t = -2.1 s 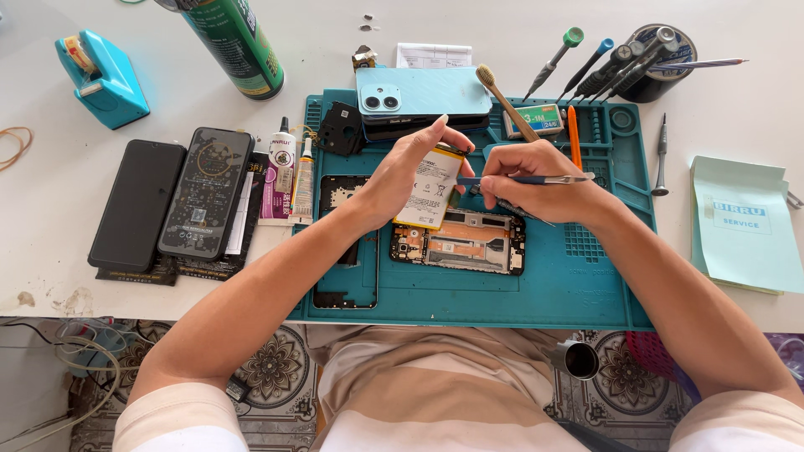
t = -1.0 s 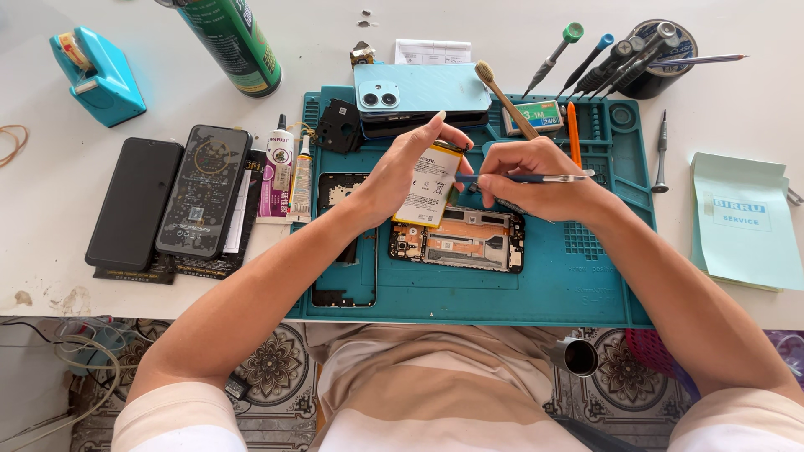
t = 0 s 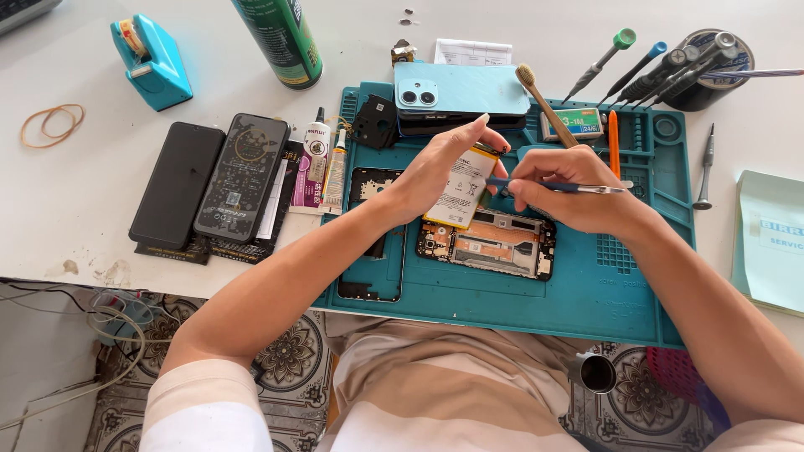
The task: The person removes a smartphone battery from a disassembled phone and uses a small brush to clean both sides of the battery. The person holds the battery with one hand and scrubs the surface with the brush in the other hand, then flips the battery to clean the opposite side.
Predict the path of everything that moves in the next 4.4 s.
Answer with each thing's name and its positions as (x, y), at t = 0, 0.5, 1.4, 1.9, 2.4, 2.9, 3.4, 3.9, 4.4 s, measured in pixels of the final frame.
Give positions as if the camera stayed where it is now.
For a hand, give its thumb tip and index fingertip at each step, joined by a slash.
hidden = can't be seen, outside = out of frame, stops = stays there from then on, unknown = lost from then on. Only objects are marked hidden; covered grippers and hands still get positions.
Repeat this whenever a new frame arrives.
left hand: (476, 120)/(503, 153) (478, 121)/(507, 154) (482, 125)/(505, 153) (484, 127)/(504, 154) (483, 129)/(504, 155) (485, 128)/(505, 154) stops

